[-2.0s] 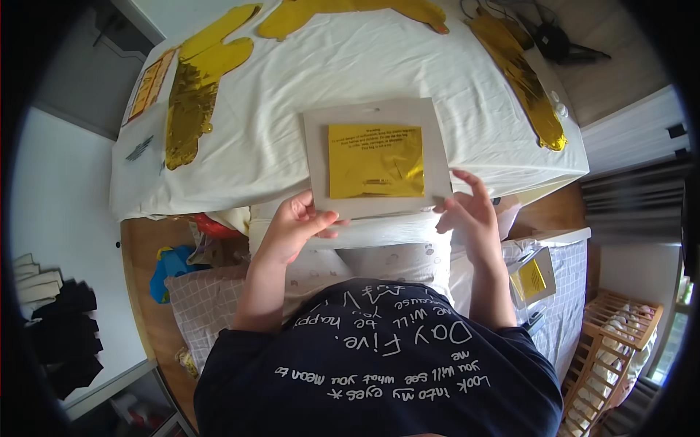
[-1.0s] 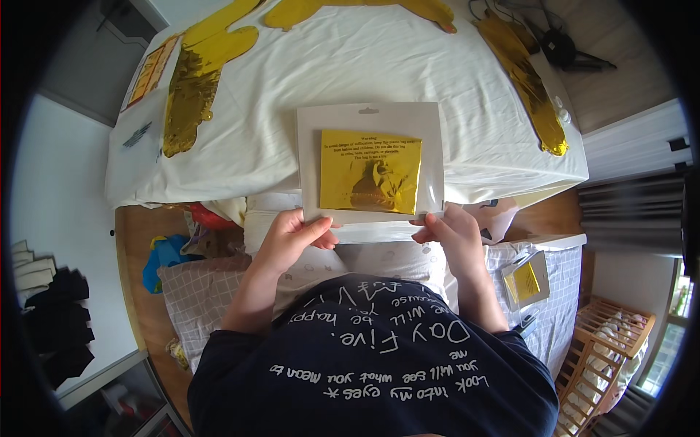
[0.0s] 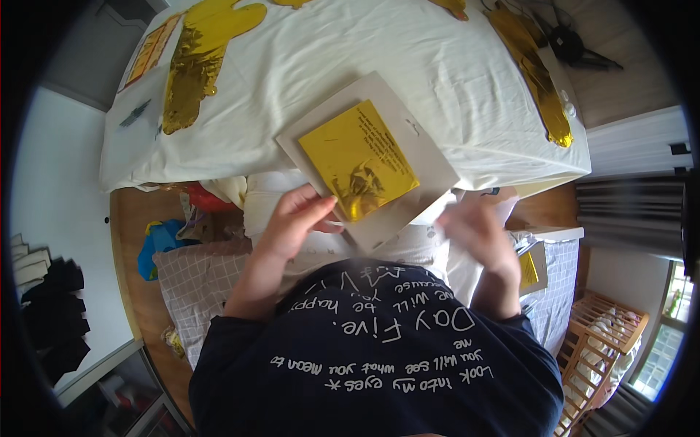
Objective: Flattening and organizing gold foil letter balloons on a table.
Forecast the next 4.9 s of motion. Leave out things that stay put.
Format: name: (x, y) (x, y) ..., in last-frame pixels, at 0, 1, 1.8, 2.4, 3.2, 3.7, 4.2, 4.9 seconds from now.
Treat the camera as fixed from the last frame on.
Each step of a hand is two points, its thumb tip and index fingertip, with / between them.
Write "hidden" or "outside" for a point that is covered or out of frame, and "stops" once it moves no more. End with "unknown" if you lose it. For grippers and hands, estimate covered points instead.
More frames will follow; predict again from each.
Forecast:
clear packet with folded gold balloon and card backing: (363, 161) (352, 207) (361, 218) (364, 215) (398, 99) (413, 90) (410, 96) (390, 96)
left hand: (327, 199)/(341, 190) (308, 228)/(311, 230) (315, 236)/(318, 239) (317, 229)/(319, 230) (325, 122)/(323, 123) (383, 78)/(402, 54) (417, 126)/(435, 87) (423, 112)/(435, 74)
right hand: (436, 221)/(440, 231) (417, 190)/(413, 193) (427, 194)/(424, 200) (435, 195)/(427, 196) (441, 61)/(431, 48) (518, 89)/(524, 80) (521, 96)/(524, 91) (456, 172)/(458, 164)

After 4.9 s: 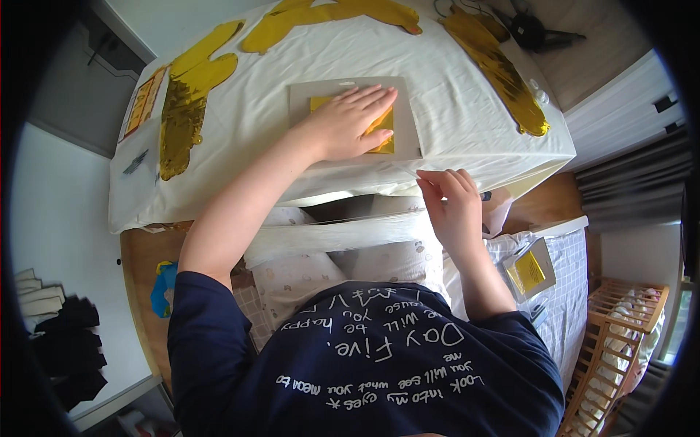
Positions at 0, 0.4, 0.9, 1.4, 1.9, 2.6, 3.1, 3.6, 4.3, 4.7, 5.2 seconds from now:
right hand: (423, 184)/(423, 175) (414, 180)/(414, 173) (414, 180)/(415, 171) (413, 179)/(414, 172) (412, 178)/(412, 170) (421, 169)/(425, 167) (404, 186)/(407, 162) (422, 147)/(422, 134) (413, 149)/(414, 143) (403, 146)/(402, 139) (391, 122)/(393, 112)

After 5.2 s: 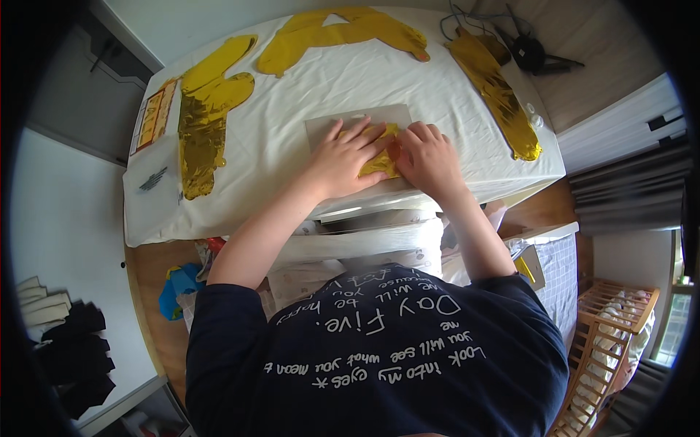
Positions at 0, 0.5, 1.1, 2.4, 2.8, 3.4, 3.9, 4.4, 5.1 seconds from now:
left hand: (383, 177)/(388, 135) (383, 177)/(378, 125) (355, 184)/(335, 128) (385, 150)/(365, 112) (400, 171)/(370, 112) (400, 171)/(367, 112) (344, 107)/(332, 91) (309, 213)/(332, 227) (320, 214)/(336, 227)
right hand: (402, 151)/(403, 142) (405, 137)/(404, 121) (371, 168)/(381, 127) (392, 73)/(402, 103) (363, 99)/(374, 119) (381, 77)/(389, 102) (428, 82)/(433, 107) (345, 227)/(336, 215) (341, 231)/(330, 225)

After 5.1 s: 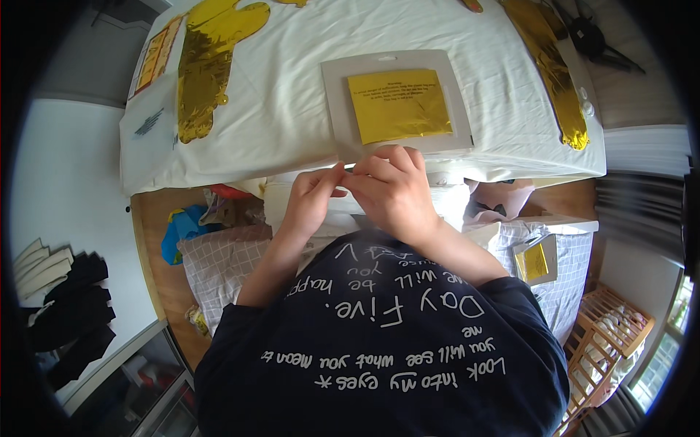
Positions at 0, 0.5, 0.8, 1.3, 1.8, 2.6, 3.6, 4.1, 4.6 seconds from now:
clear packet with folded gold balloon and card backing: (398, 105) (396, 110) (396, 109) (390, 115) (387, 117) (389, 116) (383, 110) (388, 128) (385, 131)
left hand: (336, 165)/(353, 181) (344, 175)/(354, 191) (359, 180)/(367, 196) (323, 165)/(340, 178) (287, 181)/(285, 182) (353, 175)/(371, 157) (351, 172)/(363, 161) (345, 180)/(346, 164) (343, 188)/(338, 174)
right hand: (359, 188)/(347, 179) (365, 198)/(354, 191) (380, 202)/(367, 194) (477, 216)/(478, 215) (463, 253)/(464, 252) (427, 177)/(432, 150) (434, 170)/(437, 149) (434, 188)/(439, 179) (437, 189)/(439, 181)

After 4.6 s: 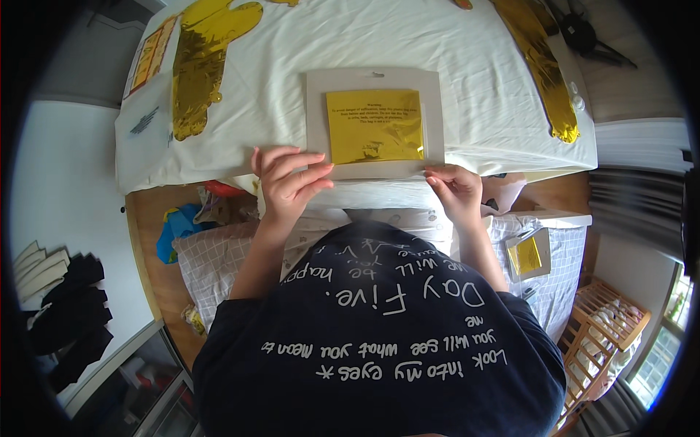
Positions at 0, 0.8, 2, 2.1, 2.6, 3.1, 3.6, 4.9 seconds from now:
clear packet with folded gold balloon and card backing: (375, 126) (381, 121) (384, 123) (382, 121) (393, 120) (395, 120) (394, 124) (390, 134)
left hand: (334, 182)/(329, 168) (332, 174)/(331, 161) (323, 175)/(318, 181) (322, 175)/(318, 181) (331, 172)/(329, 167) (333, 169)/(327, 165) (326, 167)/(320, 166) (314, 176)/(360, 153)
right hand: (427, 182)/(429, 175) (425, 181)/(428, 173) (439, 175)/(443, 176) (441, 175)/(442, 175) (448, 170)/(451, 171) (450, 168)/(454, 174) (449, 170)/(449, 166) (454, 179)/(425, 171)

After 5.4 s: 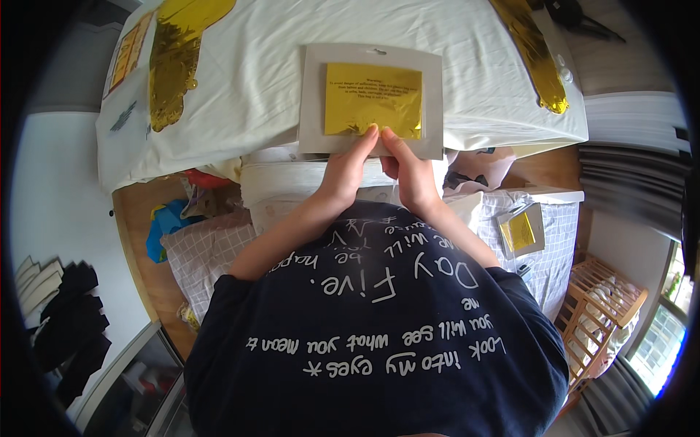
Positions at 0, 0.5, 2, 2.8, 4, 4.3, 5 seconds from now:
clear packet with folded gold balloon and card backing: (373, 102) (364, 103) (337, 133) (361, 171) (362, 170) stops
left hand: (374, 132)/(382, 125) (332, 133)/(343, 120) (313, 182)/(323, 170) (204, 183)/(200, 179) (209, 170)/(207, 172) (208, 169)/(209, 169) (206, 172)/(202, 174)
right hand: (388, 130)/(382, 139) (418, 134)/(418, 155) (393, 176)/(383, 185) (404, 192)/(406, 209) (406, 189)/(404, 205) (408, 189)/(406, 204) (411, 185)/(407, 202)

